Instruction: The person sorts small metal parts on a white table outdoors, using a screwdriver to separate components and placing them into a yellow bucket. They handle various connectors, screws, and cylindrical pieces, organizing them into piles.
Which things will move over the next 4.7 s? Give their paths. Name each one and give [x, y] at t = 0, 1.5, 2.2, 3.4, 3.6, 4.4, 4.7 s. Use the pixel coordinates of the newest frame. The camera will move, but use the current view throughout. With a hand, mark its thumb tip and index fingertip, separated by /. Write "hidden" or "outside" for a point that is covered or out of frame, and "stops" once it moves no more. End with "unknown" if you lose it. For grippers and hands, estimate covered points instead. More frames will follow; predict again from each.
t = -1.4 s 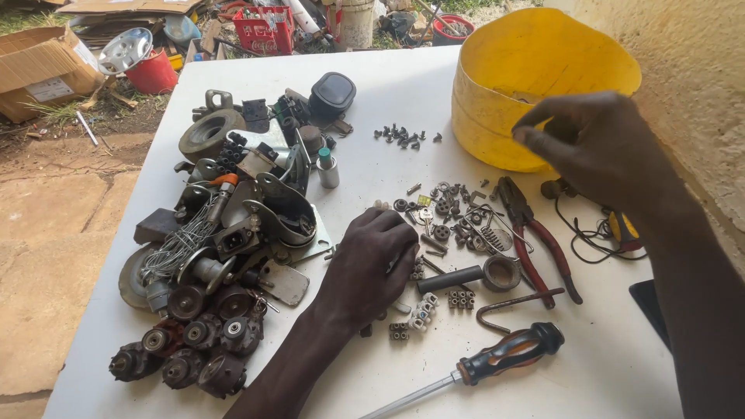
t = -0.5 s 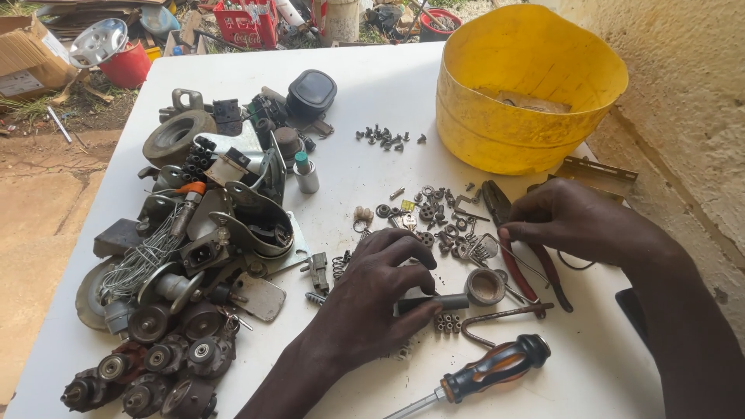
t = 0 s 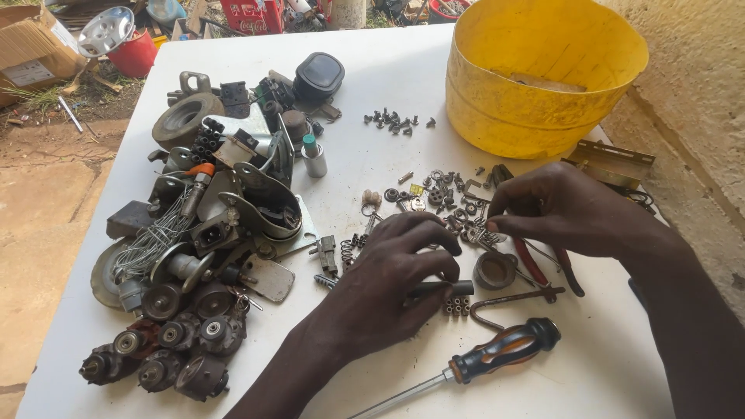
white terminal block connector: hidden [372, 230] [366, 228] [349, 211] [360, 211] [354, 209] [355, 218]
handful of small screws: hidden [457, 220] [411, 108] hidden hidden [394, 102] [396, 106]
thin bent metal rod: [512, 263] hidden hidden [531, 249] stops
left hand: [451, 288]/[452, 279] [376, 231]/[386, 217] [361, 218]/[374, 214] [343, 211]/[351, 202] [348, 214]/[359, 203] [352, 211]/[360, 206] [359, 218]/[367, 215]
right hand: [489, 230]/[491, 235] [482, 172]/[427, 199] [400, 36]/[401, 85] [415, 148]/[430, 157] [428, 184]/[428, 174] [385, 53]/[386, 70] [370, 92]/[376, 106]

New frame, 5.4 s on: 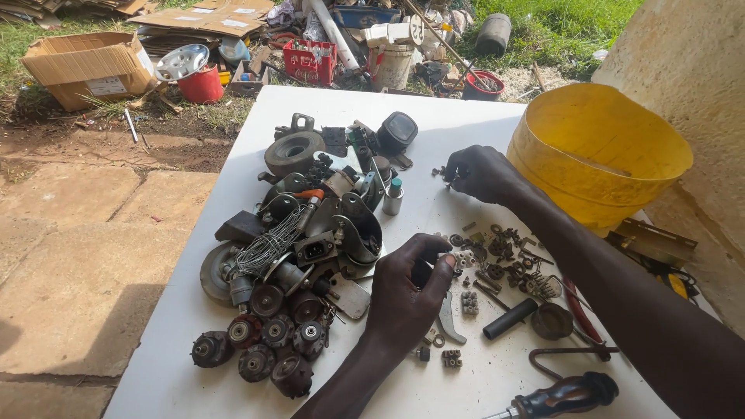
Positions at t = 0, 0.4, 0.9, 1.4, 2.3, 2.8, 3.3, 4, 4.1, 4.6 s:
white terminal block connector: [447, 260] [445, 261] [441, 260] [420, 278] [427, 294] [428, 294] [440, 291] [441, 288] stops
handful of small screws: [467, 174] [467, 178] [495, 189] [502, 192] stops
left hand: [450, 259]/[456, 257] [451, 260]/[457, 258] [451, 260]/[456, 254] [456, 253]/[450, 246] [456, 276]/[462, 253] [458, 279]/[466, 254] [467, 284]/[476, 266] [465, 281]/[476, 263] [466, 281]/[476, 264] [531, 255]/[535, 250]
right hand: [454, 187]/[447, 181] [464, 187]/[450, 183] [485, 151]/[470, 184] [455, 242]/[456, 257] [598, 176]/[565, 175] [638, 188]/[636, 177] [570, 324]/[582, 331] [624, 276]/[603, 257] [619, 262]/[600, 252] [525, 237]/[529, 231]

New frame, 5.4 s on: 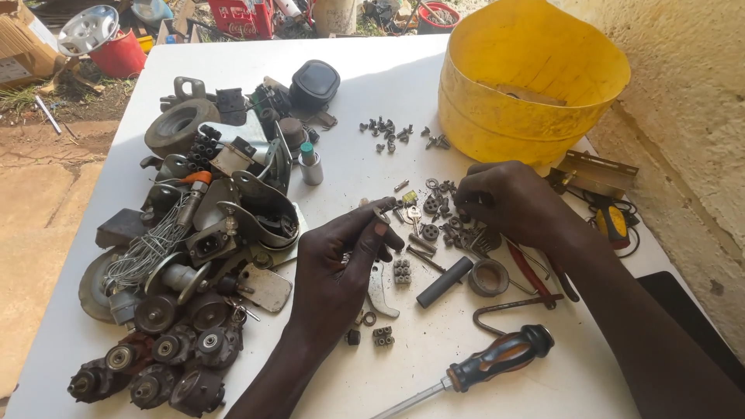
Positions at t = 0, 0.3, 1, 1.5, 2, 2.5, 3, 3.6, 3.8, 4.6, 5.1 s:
handful of small metal bits: hidden hidden hidden hidden hidden hidden hidden hidden [489, 194] [471, 206] [489, 202]
left hand: [380, 223]/[397, 213] [378, 223]/[396, 205] [400, 253]/[412, 237] [405, 267]/[406, 266] [406, 267]/[405, 268] [407, 266]/[406, 267] [405, 264]/[406, 263] [404, 264]/[406, 266] [402, 263]/[407, 260] [390, 251]/[402, 238] [386, 245]/[401, 228]
right hand: [465, 211]/[452, 205] [500, 168]/[494, 162] [476, 179]/[472, 175] [472, 178]/[471, 187] [464, 174]/[465, 178] [440, 217]/[452, 215] [465, 181]/[474, 206] [436, 215]/[440, 210] [492, 177]/[491, 175] [449, 191]/[452, 200] [480, 153]/[488, 184]

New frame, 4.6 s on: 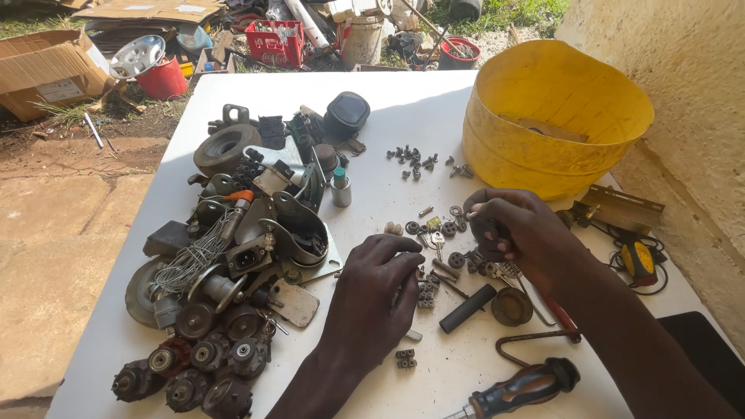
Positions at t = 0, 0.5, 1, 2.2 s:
handful of small metal bits: [494, 234] [512, 231] [512, 219] hidden
left hand: [413, 274]/[425, 262] [410, 267]/[425, 251] [418, 264]/[431, 245] [416, 274]/[429, 244]
right hand: [472, 218]/[475, 227] [504, 184]/[511, 213] [538, 168]/[486, 182] [550, 111]/[543, 115]

